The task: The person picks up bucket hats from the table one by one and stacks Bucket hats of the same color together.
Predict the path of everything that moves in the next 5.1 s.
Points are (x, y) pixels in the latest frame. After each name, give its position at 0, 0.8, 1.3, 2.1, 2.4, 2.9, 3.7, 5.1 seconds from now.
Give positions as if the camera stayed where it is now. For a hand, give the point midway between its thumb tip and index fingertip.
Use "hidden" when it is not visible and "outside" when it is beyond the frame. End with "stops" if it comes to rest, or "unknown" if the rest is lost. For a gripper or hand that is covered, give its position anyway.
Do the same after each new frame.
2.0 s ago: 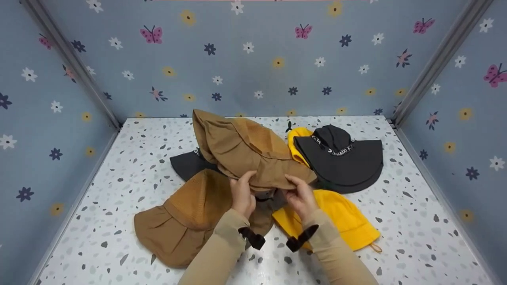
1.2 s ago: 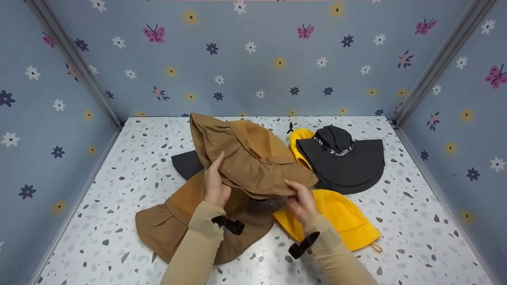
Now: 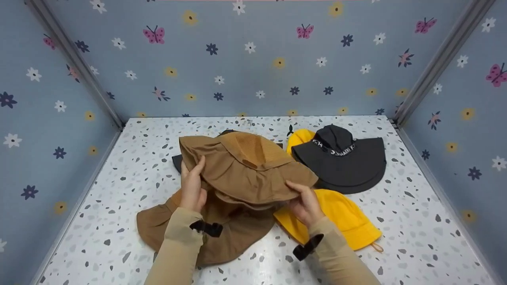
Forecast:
brown bucket hat: (245, 167) (232, 178) (217, 190) (206, 203) (206, 207) (205, 209) stops
left hand: (188, 150) (160, 161) (145, 179) (134, 201) (139, 205) (140, 208) (193, 183) (198, 189)
right hand: (282, 173) (279, 167) (268, 176) (251, 190) (251, 194) (253, 196) (236, 197) unknown

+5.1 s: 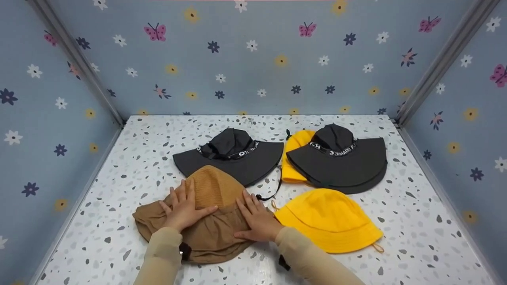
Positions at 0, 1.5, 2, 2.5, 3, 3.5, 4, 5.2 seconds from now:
yellow bucket hat: (293, 146) (293, 146) (293, 146) (293, 146) (293, 146) (292, 149) (291, 148) (275, 152)
left hand: (198, 188) (200, 189) (216, 183) (262, 171) (277, 158) (282, 166) (282, 159) (249, 153)

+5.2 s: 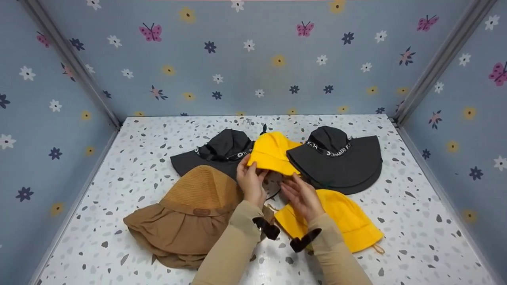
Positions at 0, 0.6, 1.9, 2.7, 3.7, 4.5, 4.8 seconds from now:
yellow bucket hat: (273, 154) (265, 162) (245, 162) (254, 160) (299, 171) (331, 191) (335, 200)
left hand: (247, 154) (233, 159) (217, 163) (213, 162) (245, 164) (275, 184) (279, 186)
right hand: (287, 170) (278, 173) (263, 172) (282, 163) (323, 178) (360, 192) (363, 201)

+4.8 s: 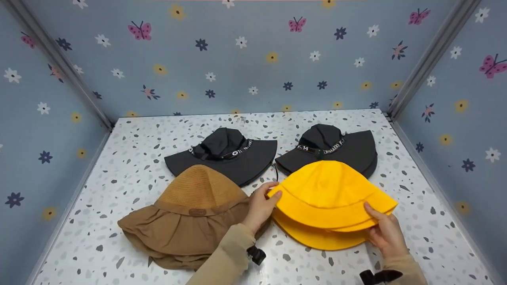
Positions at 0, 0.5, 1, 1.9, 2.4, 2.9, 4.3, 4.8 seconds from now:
yellow bucket hat: (331, 196) (333, 207) (330, 209) (330, 211) (327, 212) (326, 213) (325, 214) (329, 212)
left hand: (275, 184) (279, 191) (279, 195) (286, 196) (306, 206) (304, 209) (304, 207) (282, 179)
right hand: (359, 196) (356, 205) (357, 209) (363, 205) (323, 195) (320, 197) (319, 198) (311, 181)

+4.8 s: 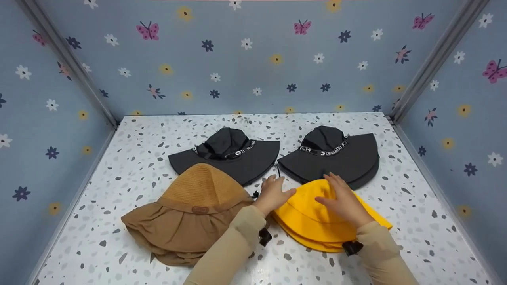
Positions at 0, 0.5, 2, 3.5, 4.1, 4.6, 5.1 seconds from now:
black bucket hat with lettered band: (330, 156) (330, 156) (330, 156) (330, 156) (331, 154) (329, 152) (319, 139)
black bucket hat with lettered band: (227, 154) (227, 154) (243, 153) (254, 152) (228, 157) stops
left hand: (284, 179) (255, 167) (261, 172) (287, 167) (294, 155) (288, 148) (278, 140)
right hand: (313, 182) (290, 169) (293, 168) (299, 161) (297, 162) (293, 166) (300, 162)

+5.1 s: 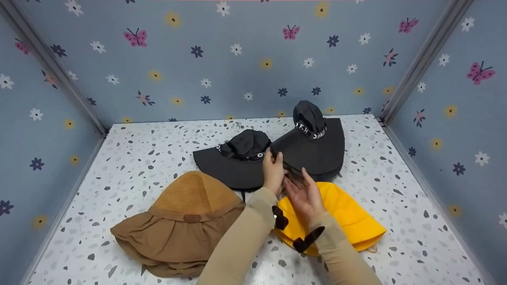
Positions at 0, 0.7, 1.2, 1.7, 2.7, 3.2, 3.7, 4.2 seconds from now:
black bucket hat with lettered band: (311, 143) (295, 147) (287, 153) (294, 152) (283, 150) (283, 148) (281, 148) (278, 144)
left hand: (269, 145) (243, 145) (239, 143) (259, 151) (253, 155) (247, 154) (240, 154) (227, 141)
right hand: (293, 166) (311, 158) (313, 160) (304, 160) (302, 158) (310, 157) (310, 155) (306, 147)

